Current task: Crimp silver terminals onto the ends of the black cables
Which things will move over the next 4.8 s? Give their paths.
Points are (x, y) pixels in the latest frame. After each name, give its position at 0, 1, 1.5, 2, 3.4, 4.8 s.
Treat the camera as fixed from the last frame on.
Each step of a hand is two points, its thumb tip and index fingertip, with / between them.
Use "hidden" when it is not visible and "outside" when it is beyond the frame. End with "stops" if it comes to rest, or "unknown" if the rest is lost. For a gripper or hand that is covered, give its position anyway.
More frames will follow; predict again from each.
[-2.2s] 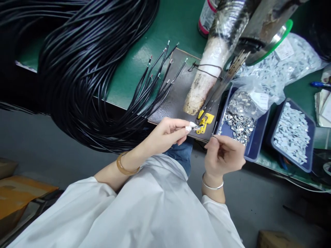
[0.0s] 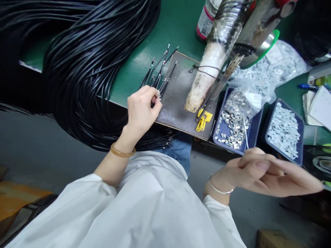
black cable: (156, 98) (205, 154) (187, 131) (187, 132) (186, 132) (185, 125)
silver terminal: hidden hidden (213, 139) (200, 129) (198, 132) (199, 128)
thin metal pick: (246, 133) hidden hidden (213, 107) hidden hidden
left hand: (159, 100)/(161, 102) (211, 161)/(217, 165) (192, 136)/(192, 135) (201, 136)/(197, 135) (201, 133)/(192, 141) (196, 128)/(194, 132)
right hand: (220, 135)/(224, 135) (227, 128)/(228, 129) (218, 132)/(224, 137) (200, 131)/(200, 130) (200, 132)/(200, 131) (200, 134)/(201, 134)

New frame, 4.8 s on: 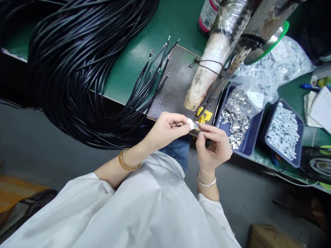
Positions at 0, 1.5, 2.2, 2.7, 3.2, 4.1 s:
black cable: (183, 124) (184, 121) (184, 119) (185, 120) (184, 121) (185, 131)
silver terminal: (198, 128) (198, 124) (199, 122) (199, 122) (198, 121) (199, 129)
left hand: (195, 128)/(193, 131) (194, 124)/(193, 130) (195, 122)/(196, 124) (195, 123)/(197, 125) (195, 124)/(196, 127) (192, 131)/(190, 141)
right hand: (199, 134)/(200, 134) (197, 131)/(199, 133) (197, 128)/(200, 130) (198, 128)/(200, 129) (197, 128)/(199, 128) (204, 127)/(206, 128)

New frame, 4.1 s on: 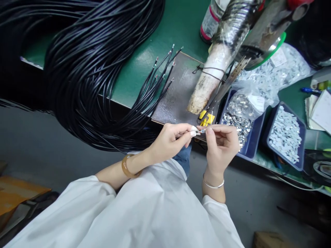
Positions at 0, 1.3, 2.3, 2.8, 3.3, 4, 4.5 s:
black cable: (189, 133) (188, 134) (188, 124) (187, 126) (186, 151) hidden hidden
black cable: hidden hidden hidden hidden hidden (154, 105) (190, 132)
silver terminal: (203, 131) (201, 130) (202, 124) (201, 125) (199, 151) hidden hidden
left hand: (196, 133)/(194, 143) (198, 134)/(203, 133) (199, 124)/(196, 131) (198, 127)/(196, 132) (190, 152)/(193, 152) (157, 114)/(157, 108) (201, 136)/(199, 139)
right hand: (207, 129)/(209, 131) (200, 135)/(202, 133) (202, 129)/(203, 130) (199, 133)/(201, 135) unknown

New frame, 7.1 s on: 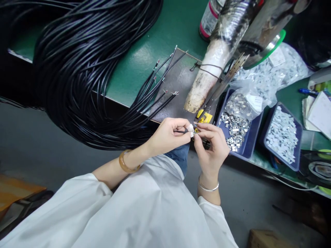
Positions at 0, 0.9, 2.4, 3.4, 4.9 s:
black cable: (183, 132) (185, 126) (185, 121) (185, 122) (185, 130)
silver terminal: (196, 133) (198, 127) (200, 123) (199, 123) (200, 131)
left hand: (193, 137)/(190, 137) (195, 131)/(196, 133) (197, 124)/(197, 125) (196, 126)/(198, 127) (195, 134)/(193, 134)
right hand: (197, 135)/(197, 134) (197, 134)/(198, 134) (199, 131)/(200, 133) (199, 131)/(201, 134) (202, 134)/(204, 135)

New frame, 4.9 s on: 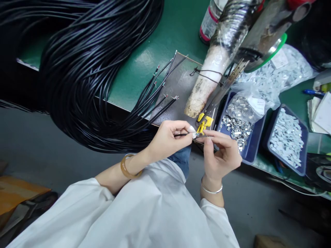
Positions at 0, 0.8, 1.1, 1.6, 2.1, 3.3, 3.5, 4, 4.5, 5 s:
yellow plastic clip: (205, 124) (205, 124) (205, 124) (205, 124) (205, 124) (205, 124) (205, 124) (203, 126) (197, 132) (209, 126)
black cable: (185, 134) (185, 127) (185, 127) (185, 127) (185, 129) (186, 148) hidden hidden hidden hidden
black cable: hidden hidden hidden hidden hidden hidden hidden (114, 57) (156, 164) (181, 133)
silver terminal: (201, 136) (199, 127) (200, 126) (200, 127) (200, 128) (199, 152) hidden hidden hidden hidden
thin metal pick: (213, 117) (211, 116) (213, 113) (215, 113) hidden hidden (228, 111) (232, 108) (235, 105) (238, 102)
left hand: (196, 139)/(194, 139) (196, 130)/(192, 133) (197, 128)/(194, 131) (196, 128)/(194, 131) (197, 129)/(194, 132) (184, 143)/(184, 145) (164, 124)/(164, 119) (123, 68)/(129, 70) (163, 177)/(170, 173) (192, 140)/(193, 137)
right hand: (203, 138)/(205, 139) (199, 133)/(199, 132) (199, 132)/(200, 132) (199, 133)/(200, 135) (199, 135)/(201, 137) (254, 167)/(237, 155) (206, 131)/(210, 139) (196, 134)/(204, 145) (197, 137)/(205, 148) (241, 135)/(242, 133)

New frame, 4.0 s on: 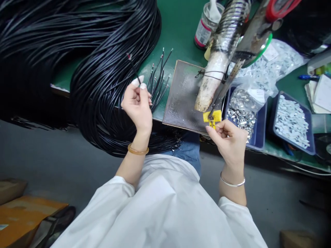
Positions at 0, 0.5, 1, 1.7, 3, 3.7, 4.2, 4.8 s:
yellow plastic clip: (213, 118) (208, 125) (217, 118) stops
black cable: (136, 72) (183, 151) (195, 127) (200, 128) (198, 128) (198, 121) (198, 120) (198, 119)
silver terminal: hidden hidden (244, 125) (236, 128) (210, 130) (209, 122) stops
thin metal pick: (236, 100) (238, 97) (240, 94) hidden hidden hidden hidden hidden
left hand: (144, 79)/(145, 80) (191, 160)/(195, 157) (206, 130)/(206, 130) (212, 130)/(208, 129) (213, 128)/(205, 131) (209, 123)/(207, 125) (211, 120)/(209, 122) (209, 120)/(208, 123)
right hand: (208, 127)/(216, 135) (208, 130)/(218, 138) (248, 123)/(249, 121) (240, 119)/(243, 124) (210, 133)/(212, 133) (209, 128)/(210, 129) (210, 126)/(211, 126) (210, 126)/(212, 127)

